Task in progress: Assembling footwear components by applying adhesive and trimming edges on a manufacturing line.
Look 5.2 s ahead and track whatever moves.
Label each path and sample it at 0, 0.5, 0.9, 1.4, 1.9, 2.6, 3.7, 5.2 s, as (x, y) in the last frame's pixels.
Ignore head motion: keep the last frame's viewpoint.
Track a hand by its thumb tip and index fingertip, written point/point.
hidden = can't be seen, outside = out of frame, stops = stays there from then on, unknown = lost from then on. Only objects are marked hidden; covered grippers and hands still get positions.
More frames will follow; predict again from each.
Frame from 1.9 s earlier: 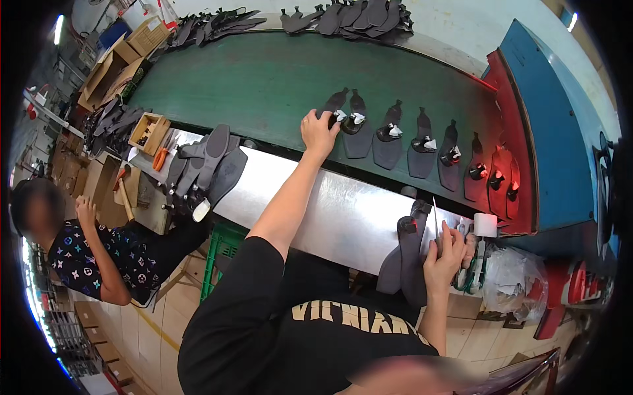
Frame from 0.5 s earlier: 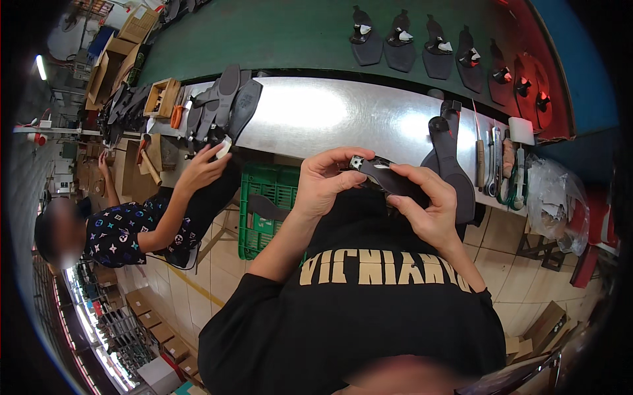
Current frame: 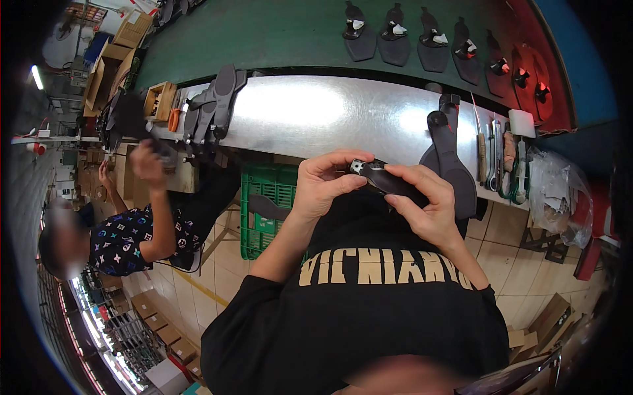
black shoe sole with heel: (394, 184) (387, 190) (387, 189) (388, 188) (382, 182) (382, 186) (375, 194) (387, 116)
thin metal tool with wooden handle: (481, 140) (481, 140) (481, 140) (481, 140) (481, 140) (481, 140) (481, 140) (376, 187)
left hand: (361, 181)/(365, 157) (355, 187)/(362, 169) (350, 188)/(361, 166) (357, 191)/(371, 173) (359, 181)/(371, 156) (361, 179)/(369, 158) (364, 186)/(371, 179) (350, 144)/(361, 148)
right hand: (393, 199)/(390, 171) (392, 209)/(387, 171) (391, 202)/(389, 171) (388, 199)/(388, 169) (388, 193)/(387, 184) (380, 202)/(385, 190) (383, 194)/(391, 187) (384, 194)/(380, 162)

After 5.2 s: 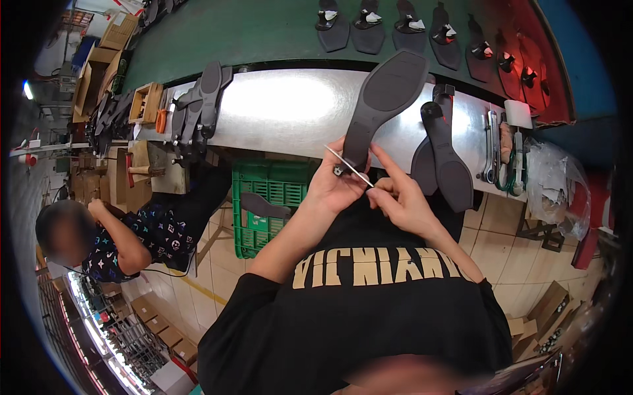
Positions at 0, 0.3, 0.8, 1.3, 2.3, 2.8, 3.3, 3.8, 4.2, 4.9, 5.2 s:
black shoe sole with heel: (379, 109) (389, 119) (391, 154) (379, 160) (297, 111) (311, 112) (305, 116) (296, 93) (241, 93) stops
black shoe sole with heel: (331, 24) (331, 24) (331, 24) (331, 24) (331, 24) (331, 24) (331, 24) (331, 24) (331, 24) (313, 6) (420, 135)
thin metal tool with wooden handle: (370, 184) (377, 178) (365, 190) (362, 186) (364, 178) (372, 186) (359, 191) (393, 153) (472, 124) (467, 127) (470, 135)
left hand: (341, 139)/(353, 143) (344, 142)/(354, 148) (296, 140)/(348, 157) (266, 162)/(340, 162) (308, 132)/(344, 155) (299, 125)/(339, 144) (294, 125)/(335, 152) (282, 106)/(299, 126) (227, 68)/(213, 70) (318, 24)/(311, 15) (374, 135)/(380, 114)
right hand: (378, 191)/(373, 157) (379, 184)/(373, 156) (371, 192)/(358, 166) (371, 194)/(366, 185) (373, 187)/(372, 178) (372, 194)/(371, 170) (360, 195)/(356, 159) (398, 164)/(385, 143) (473, 144)/(476, 118) (474, 138)/(478, 120) (452, 139)/(439, 110)

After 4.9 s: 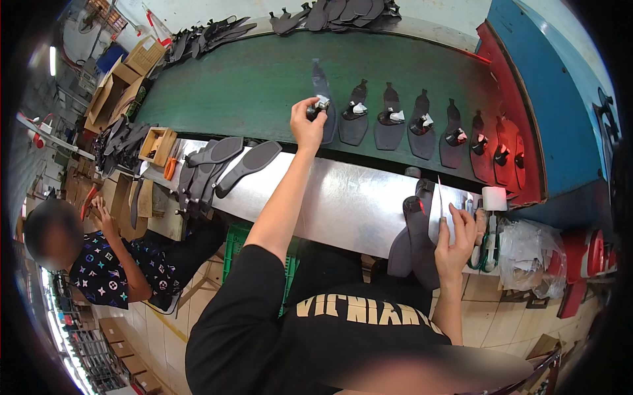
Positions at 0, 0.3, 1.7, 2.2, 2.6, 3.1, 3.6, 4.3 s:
black shoe sole with heel: (322, 104) (390, 233) (366, 270) (365, 275) (366, 272) (359, 267) (358, 264) (357, 272)
left hand: (325, 113)/(319, 103) (357, 228)/(364, 212) (339, 265)/(345, 246) (333, 272)/(348, 259) (339, 270)/(354, 253) (338, 263)/(353, 241) (339, 264)/(353, 241) (340, 267)/(356, 248)
right hand: (448, 226)/(453, 210) (420, 235)/(414, 210) (372, 283)/(371, 259) (366, 285)/(364, 262) (365, 282)/(365, 259) (365, 275)/(363, 266) (364, 271)/(361, 267) (355, 287)/(359, 276)

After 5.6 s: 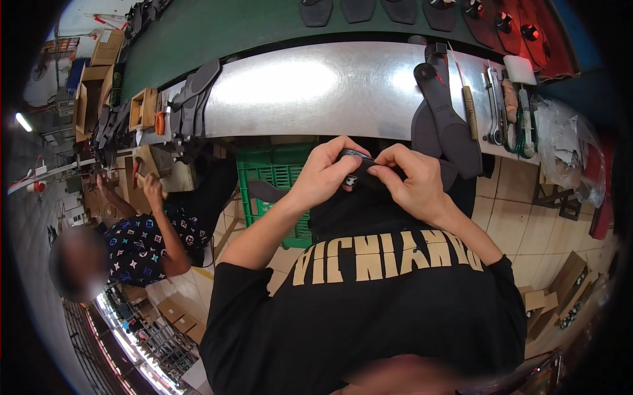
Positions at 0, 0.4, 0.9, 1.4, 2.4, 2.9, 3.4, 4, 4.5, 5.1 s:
black shoe sole with heel: (367, 171) (367, 173) (329, 89) (367, 80) (392, 100) (389, 109) (358, 72) (334, 79) (230, 66) (209, 84)
black shoe sole with heel: (315, 7) (315, 7) (315, 7) (315, 7) (315, 7) (315, 7) (315, 7) (315, 7) (315, 7) outside
thin metal tool with wooden handle: (466, 91) (466, 91) (464, 87) (369, 154) (372, 138) (358, 161) (362, 150) (359, 160) (457, 83) (468, 90)
left hand: (357, 158)/(365, 156) (355, 161)/(363, 158) (293, 122)/(303, 112) (330, 112)/(342, 114) (292, 121)/(336, 124) (252, 140)/(324, 132) (303, 104)/(329, 104) (307, 101)/(334, 108) (213, 97)/(213, 89) (304, 3)/outside
right hand: (375, 168)/(382, 162) (376, 170)/(377, 167) (468, 93)/(470, 76) (372, 160)/(363, 122) (374, 150)/(356, 134) (370, 170)/(356, 158) (367, 156)/(367, 147) (362, 167)/(363, 161) (460, 99)/(457, 83) (472, 107)/(472, 83)

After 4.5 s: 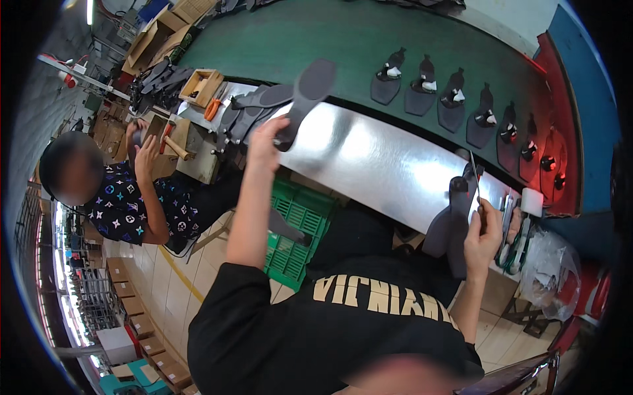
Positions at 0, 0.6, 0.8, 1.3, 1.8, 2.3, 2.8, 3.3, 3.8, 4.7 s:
black shoe sole with heel: (305, 101) (276, 104) (276, 104) hidden hidden hidden hidden hidden hidden hidden
black shoe sole with heel: (388, 78) (384, 71) (386, 73) (448, 207) (415, 220) (415, 222) (414, 224) (412, 229) (412, 228) (402, 231)
left hand: (282, 121)/(283, 114) (388, 78)/(375, 65) (390, 80)/(382, 71) (412, 202)/(421, 189) (382, 206)/(390, 186) (384, 211)/(392, 191) (386, 214)/(395, 193) (381, 222)/(398, 206) (385, 222)/(404, 205) (386, 222)/(405, 203)
right hand: (477, 214)/(480, 201) (482, 221)/(490, 202) (481, 221)/(488, 203) (460, 212)/(462, 182) (414, 239)/(427, 209) (413, 240)/(422, 212) (413, 241)/(421, 213) (411, 240)/(417, 214) (410, 237)/(417, 212) (398, 249)/(406, 235)

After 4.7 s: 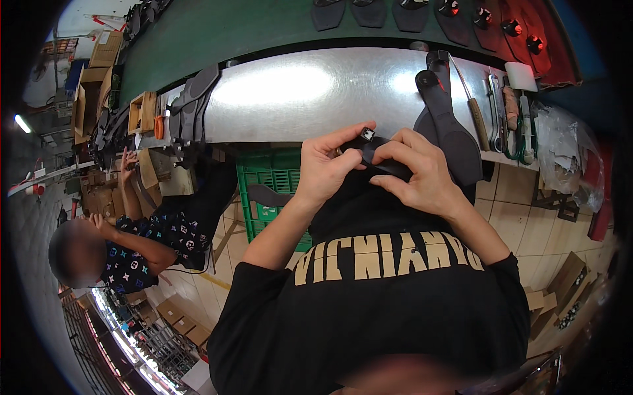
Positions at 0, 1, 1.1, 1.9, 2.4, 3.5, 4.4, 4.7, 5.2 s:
black shoe sole with heel: (378, 158) (374, 164) (374, 164) (370, 172) (373, 174) (384, 103) (384, 124) (386, 133) (300, 98)
thin metal tool with wooden handle: (472, 103) (472, 103) (472, 103) (472, 103) (472, 103) (379, 160) (374, 166) (370, 174) (373, 155)
left hand: (356, 154)/(368, 125) (355, 140)/(370, 136) (355, 140)/(371, 137) (366, 161)/(374, 159) (353, 163)/(356, 154) (342, 120)/(355, 124) (267, 143)/(339, 142) (267, 129)/(331, 142) (307, 116)/(340, 137)
right hand: (382, 180)/(383, 161) (386, 167)/(392, 153) (385, 167)/(393, 154) (382, 170)/(390, 162) (395, 152)/(397, 146) (380, 163)/(376, 130) (384, 169)/(369, 156) (377, 184)/(367, 177) (377, 162)/(377, 157)

